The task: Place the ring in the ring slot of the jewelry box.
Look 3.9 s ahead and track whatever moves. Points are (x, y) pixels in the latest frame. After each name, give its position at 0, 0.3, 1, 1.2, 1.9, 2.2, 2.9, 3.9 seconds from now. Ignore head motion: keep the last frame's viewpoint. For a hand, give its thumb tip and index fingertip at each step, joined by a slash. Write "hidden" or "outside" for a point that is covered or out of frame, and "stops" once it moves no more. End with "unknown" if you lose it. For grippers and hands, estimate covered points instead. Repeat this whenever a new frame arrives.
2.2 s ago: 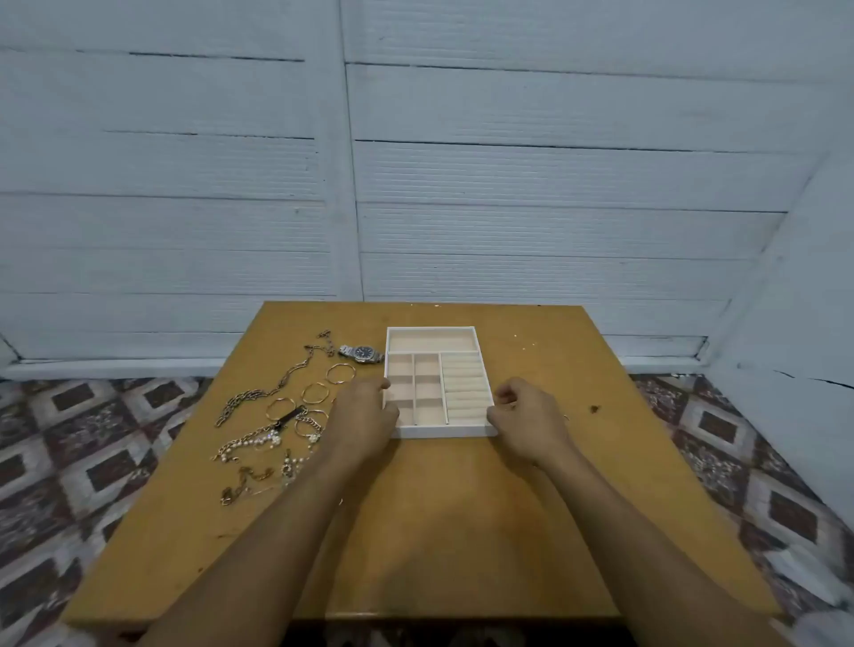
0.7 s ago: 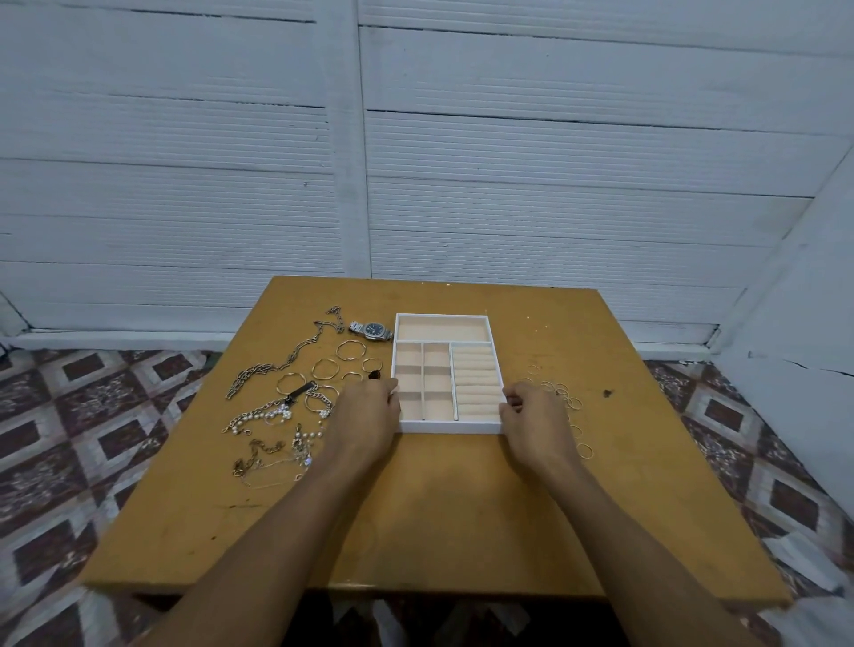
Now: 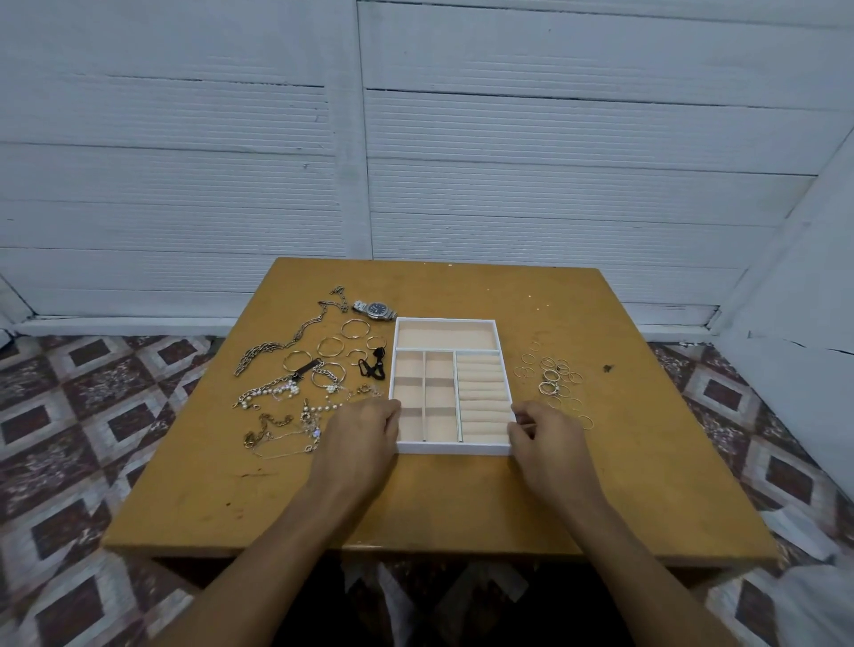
white jewelry box: (450, 384) (451, 397) (452, 415) stops
thin gold ring: hidden hidden hidden hidden hidden hidden (506, 396) (470, 384)
thin gold ring: (584, 422) (584, 422) (584, 422) (584, 422) (584, 422) (585, 422) (577, 425) (527, 402)
left hand: (393, 405)/(398, 411) (392, 422)/(398, 432) (389, 442)/(395, 420) (437, 422)/(437, 407) (553, 411)/(542, 400) (552, 410)/(547, 401) (513, 378)/(497, 377) (472, 369)/(469, 370)
right hand: (519, 421)/(504, 411) (518, 437)/(507, 425) (520, 460)/(513, 445) (522, 446)/(521, 438) (584, 420)/(590, 412) (582, 418)/(587, 417) (581, 418)/(583, 423) (531, 395)/(534, 398)

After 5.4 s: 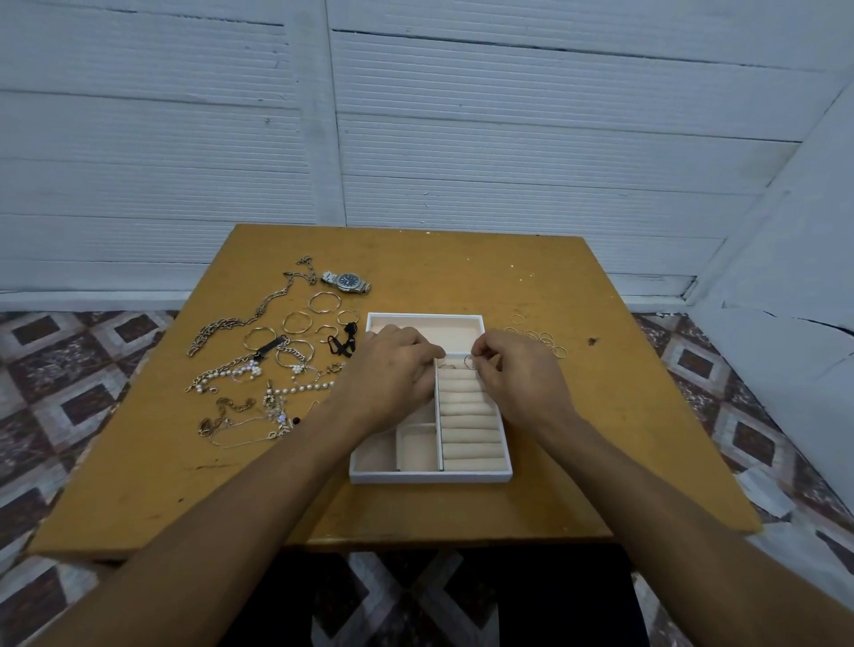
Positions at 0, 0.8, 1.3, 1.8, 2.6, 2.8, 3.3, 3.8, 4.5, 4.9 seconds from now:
thin gold ring: hidden hidden hidden hidden hidden hidden hidden (544, 392) (447, 369) (450, 369)
thin gold ring: hidden hidden hidden hidden hidden hidden (562, 388) (563, 387) (492, 360) (481, 362)
left hand: (432, 363)/(439, 354) (430, 376)/(430, 358) (437, 374)/(441, 360) (519, 367)/(517, 349) (548, 371)/(550, 359) (543, 374)/(546, 367) (543, 380)/(542, 370) (550, 386)/(542, 378) (449, 363)/(446, 366) (454, 358)/(451, 362)
right hand: (478, 356)/(473, 359) (473, 363)/(461, 365) (477, 361)/(463, 350) (568, 374)/(561, 357) (557, 379)/(562, 380) (557, 381)/(566, 380) (560, 381)/(568, 380) (564, 384)/(567, 384) (508, 359)/(491, 360) (493, 357)/(479, 360)

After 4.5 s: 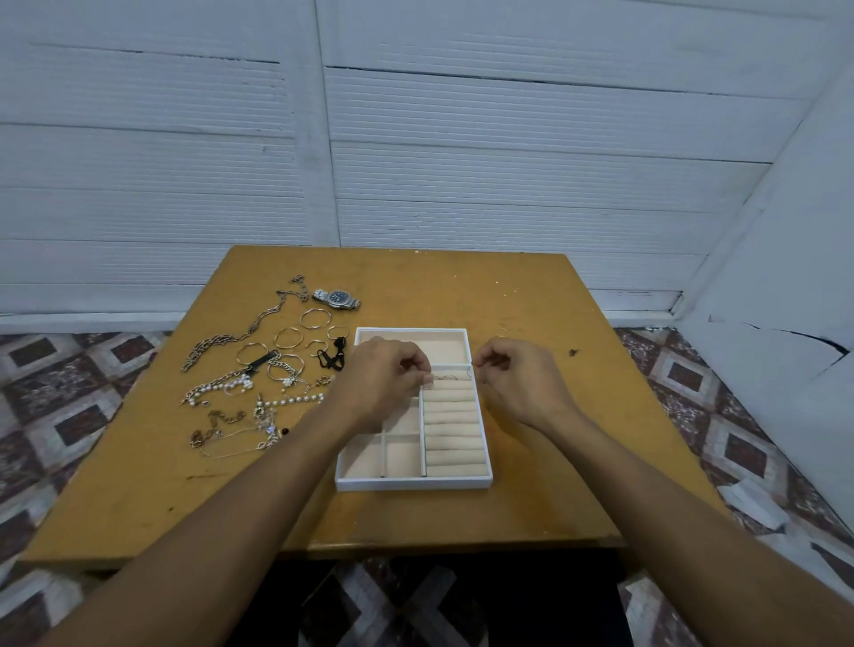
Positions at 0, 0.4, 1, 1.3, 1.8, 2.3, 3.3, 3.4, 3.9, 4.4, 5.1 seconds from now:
left hand: (433, 374)/(430, 376) (438, 368)/(435, 372) (433, 371)/(433, 373) (430, 371)/(433, 372) (432, 372)/(435, 373) (428, 383)/(432, 380) (492, 360)/(490, 353) (499, 356)/(496, 349) (501, 353)/(489, 344) (501, 352)/(488, 339) (489, 336)/(478, 337)
right hand: (489, 369)/(473, 370) (475, 368)/(462, 371) (470, 369)/(459, 371) (482, 380)/(463, 372) (481, 366)/(466, 346) (503, 377)/(487, 348) (562, 369)/(555, 354) (561, 367)/(558, 355) (538, 362)/(541, 356) (539, 363)/(544, 362) (544, 364)/(545, 365)

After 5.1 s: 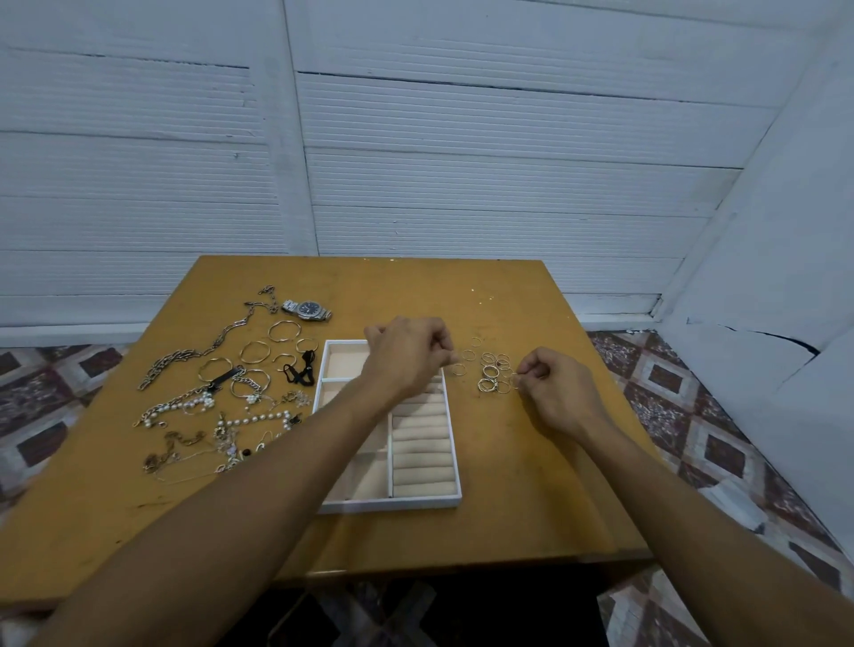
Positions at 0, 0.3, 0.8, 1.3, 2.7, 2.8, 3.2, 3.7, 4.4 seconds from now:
thin gold ring: (454, 358) (400, 367) (413, 396) (412, 400) stops
thin gold ring: (515, 378) (485, 377) (459, 392) (455, 396) (431, 401) stops
left hand: (460, 347)/(448, 349) (400, 360)/(401, 360) (416, 386)/(420, 386) (416, 387)/(431, 379) (381, 403)/(387, 383) (383, 404)/(389, 382) (400, 404)/(406, 372) (473, 379)/(471, 363) (467, 369)/(458, 357)
right hand: (517, 374)/(518, 376) (487, 376)/(486, 376) (465, 388)/(460, 386) (462, 393)/(459, 393) (442, 397)/(432, 394) (443, 399)/(431, 394) (450, 394)/(435, 388) (512, 393)/(510, 379) (501, 390)/(509, 389)

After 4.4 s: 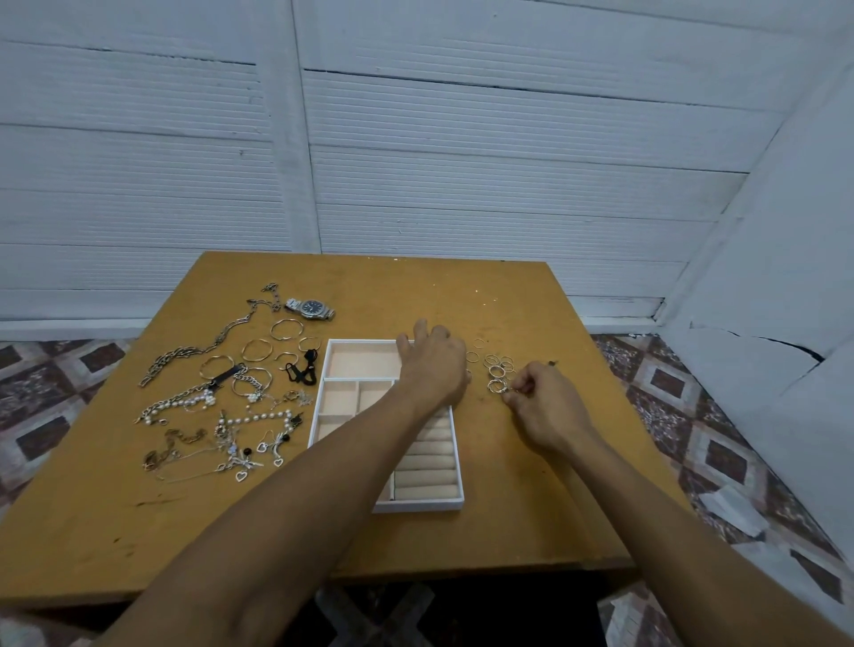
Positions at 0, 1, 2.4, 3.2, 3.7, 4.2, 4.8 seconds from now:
thin gold ring: hidden (405, 390) (403, 415) (403, 415) (403, 415) (403, 415) hidden
thin gold ring: (507, 395) (513, 388) (451, 401) (416, 412) (416, 414) stops
chunky silver ring: (496, 387) (506, 400) hidden hidden hidden hidden (504, 424)
left hand: (470, 370)/(460, 358) (405, 372)/(404, 375) (394, 406)/(417, 402) (379, 401)/(393, 389) (383, 402)/(397, 390) (389, 398)/(404, 386) (476, 372)/(476, 361)
right hand: (504, 392)/(512, 391) (534, 392)/(518, 389) (466, 398)/(456, 399) (421, 403)/(412, 406) (424, 408)/(415, 413) (446, 407)/(423, 403) (529, 387)/(529, 373)

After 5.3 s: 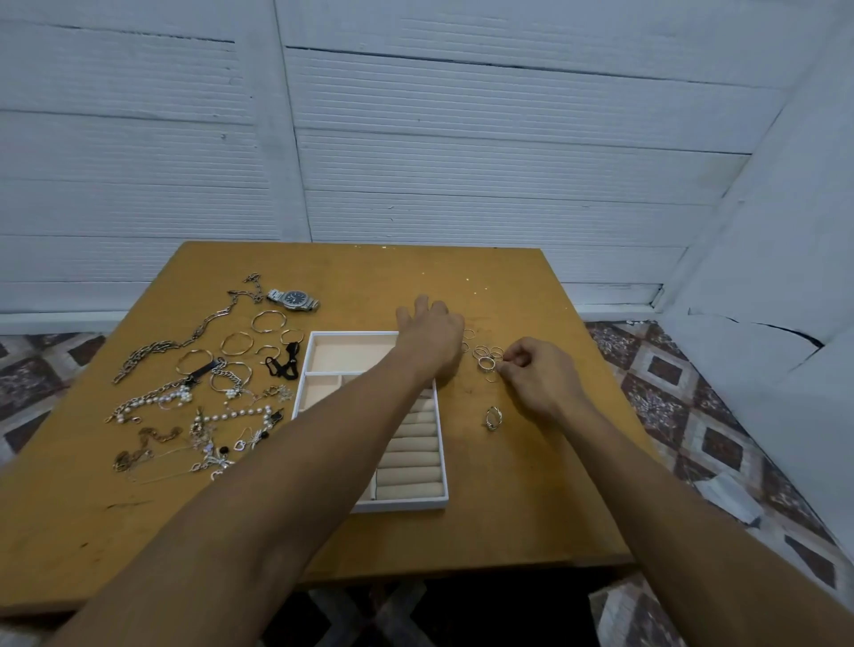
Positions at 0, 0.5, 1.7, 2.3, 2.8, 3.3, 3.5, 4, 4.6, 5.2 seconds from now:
thin gold ring: hidden (462, 347) (387, 412) (383, 419) (384, 420) (386, 424) (386, 426) hidden hidden hidden
thin gold ring: (499, 365) (505, 372) (424, 395) (420, 409) (418, 412) (421, 413) (421, 413) (421, 413) hidden hidden
left hand: (457, 339)/(453, 330) (461, 339)/(457, 337) (394, 396)/(395, 389) (384, 396)/(390, 392) (385, 397)/(392, 393) (392, 409)/(401, 401) (376, 424)/(393, 421) (403, 385)/(419, 374) (479, 335)/(485, 323) (488, 337)/(488, 333)
right hand: (499, 362)/(502, 361) (504, 368)/(512, 371) (439, 387)/(422, 391) (433, 406)/(418, 402) (443, 419)/(420, 409) (466, 411)/(437, 390) (472, 397)/(445, 380) (532, 354)/(516, 344) (500, 359)/(501, 360) (503, 359)/(512, 359)

